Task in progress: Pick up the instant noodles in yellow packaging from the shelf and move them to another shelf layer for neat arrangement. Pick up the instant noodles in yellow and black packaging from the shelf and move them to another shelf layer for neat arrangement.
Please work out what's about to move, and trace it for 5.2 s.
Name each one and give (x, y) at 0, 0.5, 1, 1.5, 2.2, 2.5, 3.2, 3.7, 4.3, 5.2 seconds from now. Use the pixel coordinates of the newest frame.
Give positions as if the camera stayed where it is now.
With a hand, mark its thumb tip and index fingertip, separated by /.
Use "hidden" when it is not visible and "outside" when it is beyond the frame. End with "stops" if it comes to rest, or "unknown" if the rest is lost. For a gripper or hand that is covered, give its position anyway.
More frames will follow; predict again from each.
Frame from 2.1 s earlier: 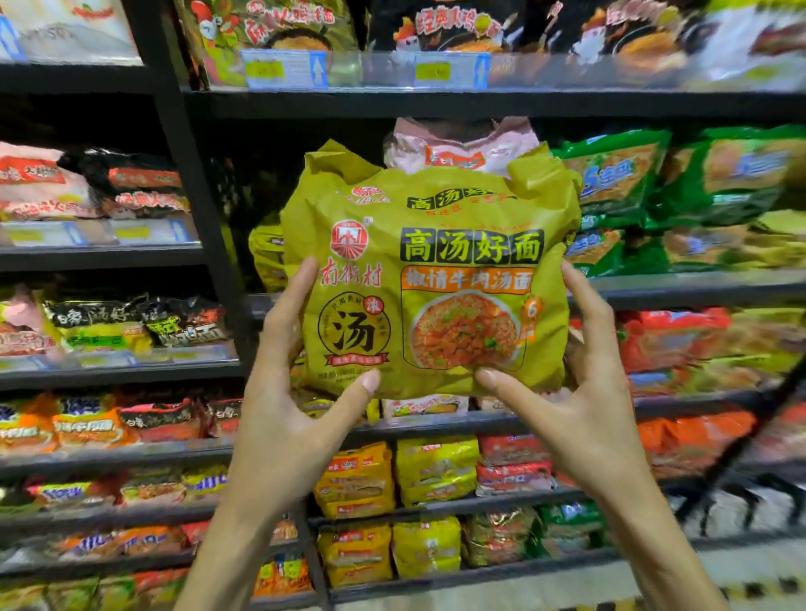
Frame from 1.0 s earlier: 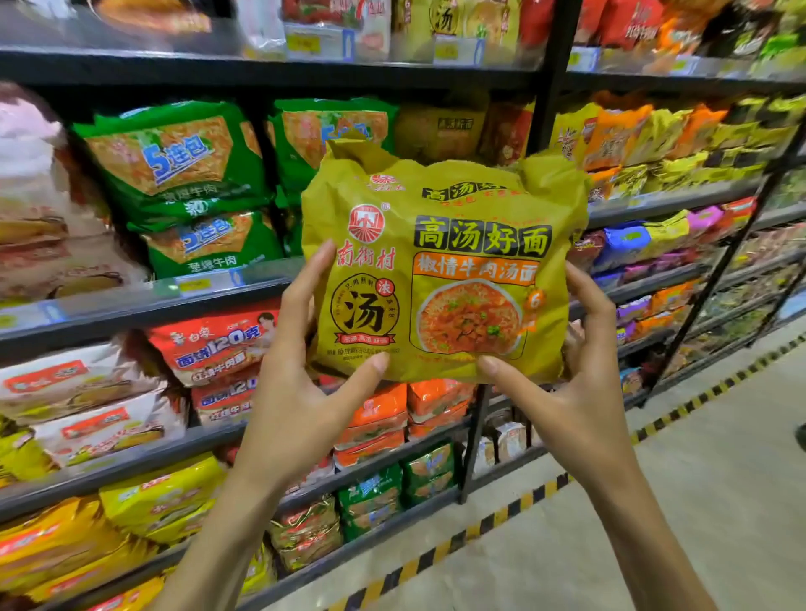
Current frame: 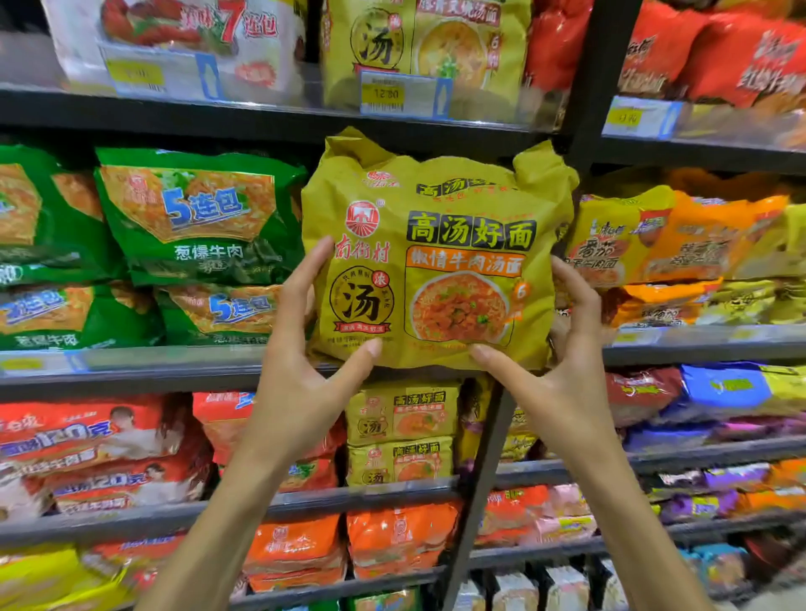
yellow instant noodle multipack: (435, 254) (432, 221) (416, 228) (417, 225) (411, 224) (416, 225) stops
left hand: (377, 341)/(330, 240) (402, 292)/(363, 218) (383, 295)/(351, 237) (384, 263)/(357, 207) (374, 265)/(351, 208) (374, 275)/(354, 213) (369, 317)/(361, 259) (484, 399)/(486, 339) outside outside
right hand: (475, 355)/(542, 262) (480, 299)/(541, 219) (459, 299)/(510, 227) (449, 266)/(498, 204) (446, 265)/(493, 202) (452, 270)/(495, 202) (475, 335)/(489, 278) (589, 421)/(583, 363) outside outside

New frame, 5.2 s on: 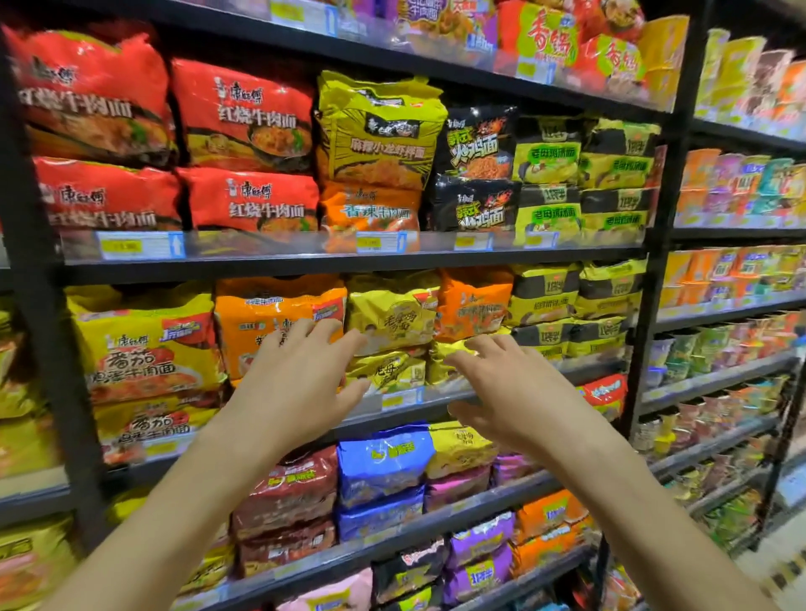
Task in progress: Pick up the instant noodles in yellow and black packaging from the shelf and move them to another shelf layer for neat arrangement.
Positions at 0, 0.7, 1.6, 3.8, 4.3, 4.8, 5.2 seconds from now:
left hand: (373, 372)/(368, 329) (387, 263)/(369, 239) (364, 171)/(347, 93) unknown
right hand: (447, 399)/(443, 350) (451, 287)/(437, 259) (405, 164)/(418, 101) unknown

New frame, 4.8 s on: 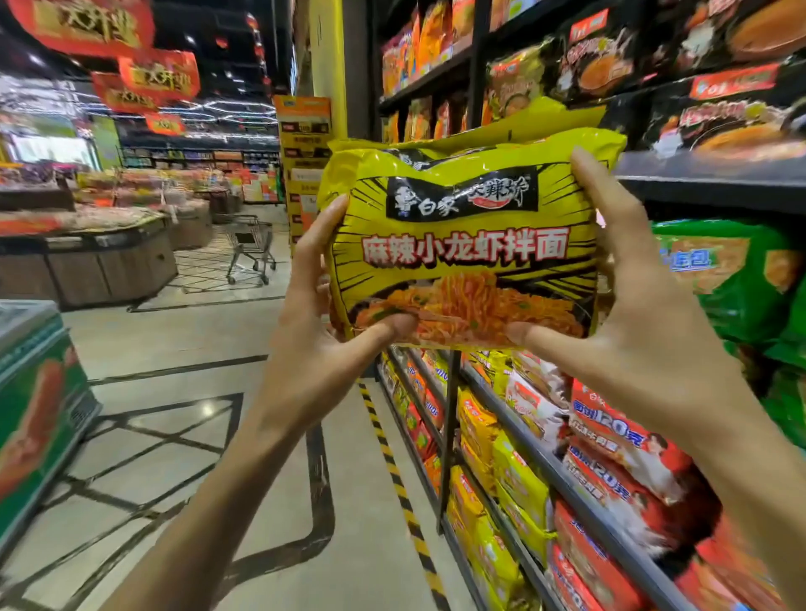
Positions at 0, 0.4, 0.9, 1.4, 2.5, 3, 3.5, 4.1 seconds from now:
yellow and black instant noodle multipack: (466, 237) (377, 216) (405, 227) (463, 220) (501, 214) (508, 217) (499, 218) (495, 219)
left hand: (414, 321)/(346, 200) (351, 263)/(322, 198) (387, 259)/(374, 215) (446, 250)/(436, 212) (490, 241)/(483, 207) (496, 240)/(489, 207) (488, 243)/(483, 211) (472, 252)/(479, 225)
right hand: (511, 333)/(572, 151) (398, 268)/(417, 176) (414, 263)/(431, 204) (471, 256)/(481, 208) (510, 252)/(503, 207) (519, 248)/(527, 206) (505, 246)/(516, 209) (483, 257)/(499, 231)

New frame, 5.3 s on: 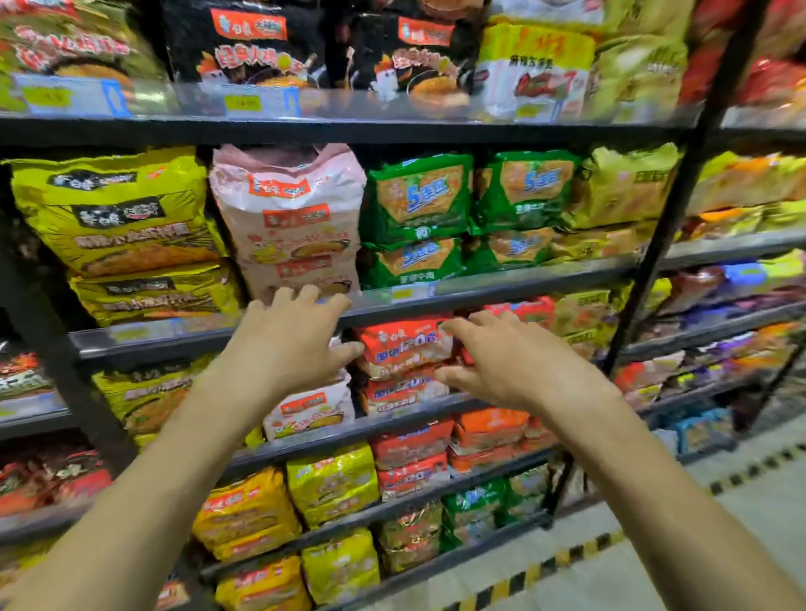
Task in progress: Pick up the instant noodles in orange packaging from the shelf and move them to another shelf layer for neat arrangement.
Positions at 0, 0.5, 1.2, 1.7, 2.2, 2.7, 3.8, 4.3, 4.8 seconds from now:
left hand: (366, 341)/(349, 296) (581, 311)/(553, 270) (768, 276)/(747, 246) outside outside outside outside outside outside
right hand: (432, 368)/(446, 322) (658, 353)/(657, 307) outside outside outside outside outside outside outside

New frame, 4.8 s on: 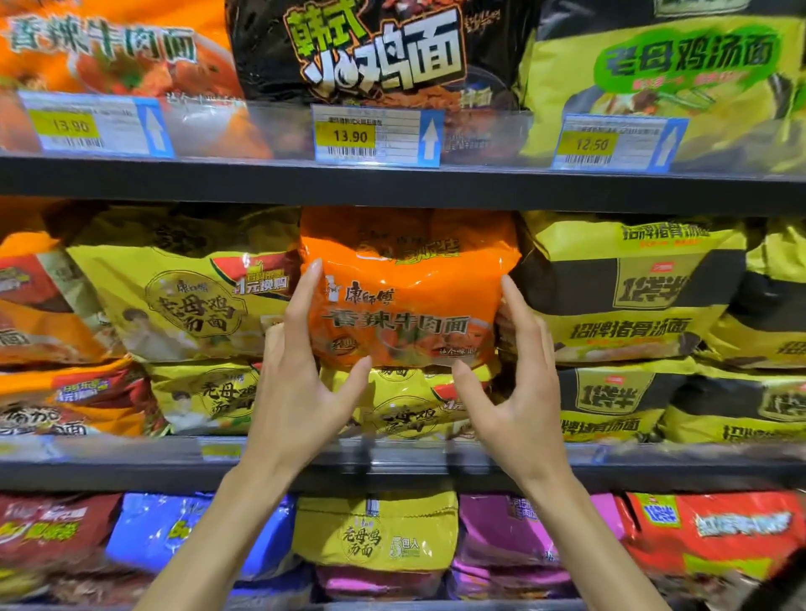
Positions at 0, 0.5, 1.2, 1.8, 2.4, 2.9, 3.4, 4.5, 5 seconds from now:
orange instant noodle multipack: (407, 290) (409, 288) (410, 294) (410, 317) (357, 379) (70, 550) outside outside outside
left hand: (373, 363)/(317, 266) (382, 361)/(319, 261) (376, 373)/(320, 275) (371, 399)/(284, 282) (289, 512)/(155, 337) outside unknown
right hand: (456, 363)/(507, 280) (448, 359)/(503, 277) (444, 370)/(519, 269) (448, 418)/(526, 291) (403, 539)/(507, 340) unknown

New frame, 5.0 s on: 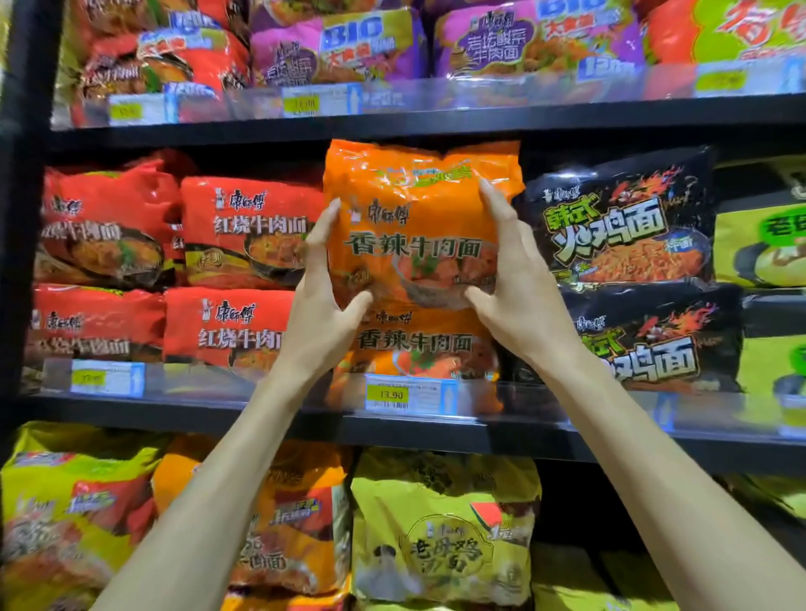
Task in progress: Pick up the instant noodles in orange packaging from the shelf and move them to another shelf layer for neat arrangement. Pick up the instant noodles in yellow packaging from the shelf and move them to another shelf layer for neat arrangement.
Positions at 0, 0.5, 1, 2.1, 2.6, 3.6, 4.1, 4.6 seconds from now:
left hand: (376, 287)/(340, 203) (379, 280)/(337, 193) (379, 262)/(350, 191) (370, 281)/(334, 196) (375, 285)/(346, 210) (365, 294)/(353, 231) (374, 384)/(367, 330) (372, 528)/(361, 429)
right hand: (467, 286)/(485, 179) (449, 266)/(473, 169) (463, 278)/(480, 190) (445, 278)/(473, 188) (459, 276)/(482, 204) (463, 280)/(480, 221) (463, 413)/(474, 353) (471, 598)/(488, 479)

